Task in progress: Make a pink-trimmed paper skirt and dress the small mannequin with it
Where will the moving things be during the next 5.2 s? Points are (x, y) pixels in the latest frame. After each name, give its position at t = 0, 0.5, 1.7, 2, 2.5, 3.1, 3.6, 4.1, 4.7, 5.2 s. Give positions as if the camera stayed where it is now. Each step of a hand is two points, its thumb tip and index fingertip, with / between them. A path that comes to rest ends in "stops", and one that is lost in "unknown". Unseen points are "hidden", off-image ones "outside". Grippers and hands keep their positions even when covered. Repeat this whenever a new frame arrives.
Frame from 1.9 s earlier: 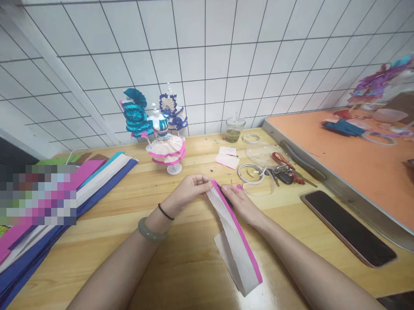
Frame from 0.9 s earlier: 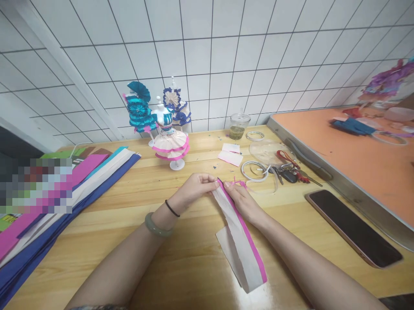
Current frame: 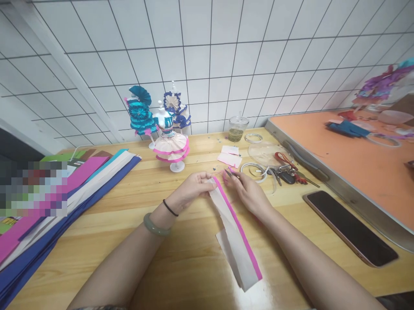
cream paper strip with pink trim: (237, 234) (220, 235) (243, 179) (270, 186) (262, 196) (245, 220) (232, 232) (242, 230) (243, 237) (260, 249)
small mannequin with pink-trimmed skirt: (170, 144) (170, 144) (170, 144) (170, 144) (170, 144) (170, 144) (170, 144) (170, 144) (172, 143) (169, 152)
yellow and black thread snips: (233, 176) (226, 176) (231, 185) stops
left hand: (220, 187)/(216, 183) (217, 181)/(210, 156) (230, 222)/(229, 211) (228, 219)/(224, 212) (217, 199)/(212, 199) (194, 213)/(191, 210) (193, 212)/(192, 213) (177, 164)/(174, 168) (171, 138)/(163, 130) unknown
right hand: (233, 177)/(230, 175) (229, 177)/(225, 173) (305, 122)/(305, 126) (332, 169)/(330, 170) (325, 199)/(322, 201) (304, 229)/(307, 238) (227, 201)/(224, 188) (206, 195)/(209, 201) (198, 202)/(195, 200) (197, 203)/(191, 205)

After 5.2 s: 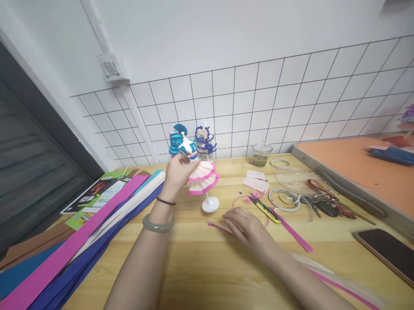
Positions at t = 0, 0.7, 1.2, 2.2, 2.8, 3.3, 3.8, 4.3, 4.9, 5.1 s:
cream paper strip with pink trim: (298, 261) (282, 253) stops
small mannequin with pink-trimmed skirt: (203, 174) (200, 188) (195, 182) (196, 181) (211, 201) (219, 207) (208, 198) (209, 201) (211, 198) (210, 194)
yellow and black thread snips: (266, 209) (270, 212) (262, 193) (266, 181) (244, 176) (237, 182) (247, 170) (233, 176) (255, 158) (251, 154)
thin pink paper trimming: (255, 198) (255, 198) (249, 199) (247, 170) (238, 187) hidden hidden hidden (237, 171) (236, 174)
right hand: (229, 221)/(223, 223) (275, 210)/(276, 216) (263, 197)/(268, 195) (262, 168)/(272, 174) (248, 173)/(255, 181) (228, 173)/(237, 181) (240, 176)/(250, 179) (224, 186)/(229, 185) (244, 167)/(251, 165) (246, 166)/(252, 161)

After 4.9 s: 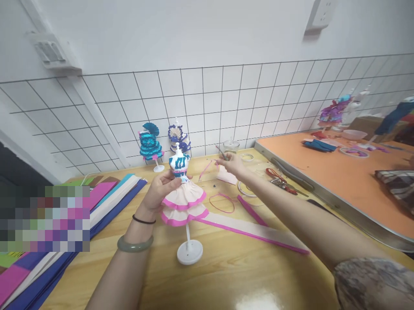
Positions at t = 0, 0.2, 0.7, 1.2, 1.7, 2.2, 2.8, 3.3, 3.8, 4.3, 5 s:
yellow and black thread snips: (223, 154) (220, 151) (218, 150) (217, 153) (218, 152) (213, 153) (216, 150) (211, 155) (212, 151) (212, 146) (211, 146)
thin pink paper trimming: (208, 167) (209, 171) (209, 162) (216, 173) (227, 174) (221, 173) (220, 170) (215, 173) (208, 170) (214, 178) (210, 165)
right hand: (215, 163)/(220, 160) (217, 162)/(221, 157) (214, 157)/(214, 157) (212, 160)/(212, 162) (213, 159)/(214, 160) (208, 163)/(214, 159) (211, 161)/(212, 160) (210, 170)/(208, 164) (208, 164)/(209, 162) (206, 160)/(206, 157) (210, 165)/(207, 162)

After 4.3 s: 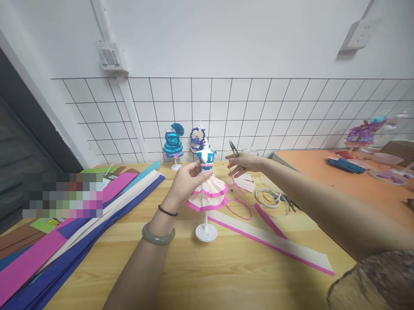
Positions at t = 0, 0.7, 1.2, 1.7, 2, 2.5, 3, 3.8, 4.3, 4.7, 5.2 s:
yellow and black thread snips: (234, 151) (234, 151) (234, 152) (235, 151) (232, 149) (233, 145) (234, 170) (222, 181) (223, 183) stops
thin pink paper trimming: (233, 182) (230, 169) (229, 171) (230, 177) (224, 174) hidden hidden hidden hidden hidden hidden
left hand: (215, 174)/(211, 170) (214, 174)/(209, 173) (214, 174)/(203, 178) (215, 176)/(209, 176) (214, 175)/(207, 177) (213, 174)/(210, 169) (217, 176)/(210, 171) (216, 181)/(213, 173) (215, 179)/(212, 174) (210, 181)/(209, 175) (211, 181)/(209, 177)
right hand: (228, 163)/(226, 161) (230, 168)/(228, 166) (232, 168)/(229, 165) (227, 164)/(229, 165) (224, 165)/(226, 164) (227, 156)/(226, 155) (237, 168)/(237, 186) (226, 178)/(231, 193) stops

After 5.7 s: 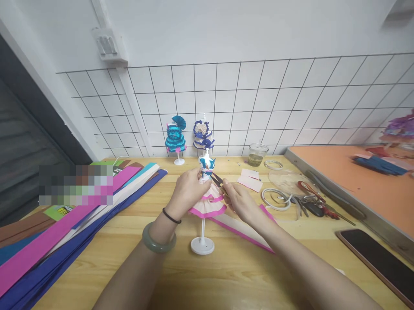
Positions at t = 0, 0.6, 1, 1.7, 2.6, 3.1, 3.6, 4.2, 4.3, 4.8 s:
small mannequin with pink-trimmed skirt: (207, 195) (206, 197) (205, 199) (206, 200) (213, 198) (210, 195) (214, 200) (216, 200) (213, 197) (207, 189)
yellow and black thread snips: (220, 184) (219, 183) (220, 187) (221, 186) (223, 180) (222, 179) (224, 181) (230, 177) (232, 175) (231, 182)
left hand: (208, 181)/(206, 180) (209, 182)/(207, 182) (210, 184)/(208, 184) (211, 184)/(210, 183) (219, 182)/(213, 184) (212, 179)/(210, 176) (217, 184)/(217, 181) (223, 184)/(222, 181) (220, 182)/(217, 178) (211, 175)/(206, 173)

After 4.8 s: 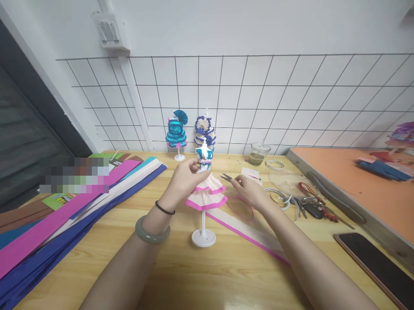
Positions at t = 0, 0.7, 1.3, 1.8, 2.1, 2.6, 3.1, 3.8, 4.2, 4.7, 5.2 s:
small mannequin with pink-trimmed skirt: (206, 186) (214, 198) (211, 185) (211, 199) (215, 203) (215, 203) (216, 208) (213, 207) (215, 208) (214, 208) (215, 203)
yellow and black thread snips: (230, 180) hidden hidden (239, 190) (238, 190) (237, 189) (238, 192) hidden hidden hidden hidden
left hand: (211, 172)/(206, 170) (220, 182)/(219, 176) (212, 180)/(212, 176) (217, 183)/(217, 180) (222, 183)/(221, 179) (221, 183)/(219, 181) (225, 187)/(225, 185) (218, 186)/(217, 188) (218, 187)/(217, 191) (217, 187)/(216, 191) (221, 186)/(218, 186)
right hand: (231, 179)/(234, 185) (224, 180)/(226, 179) (228, 183)/(227, 190) (224, 185)/(222, 186) (233, 180)/(229, 184) (227, 183)/(226, 185) (232, 183)/(231, 192) (226, 182)/(228, 187) (228, 183)/(230, 192) (227, 184)/(229, 192) (227, 181)/(228, 189)

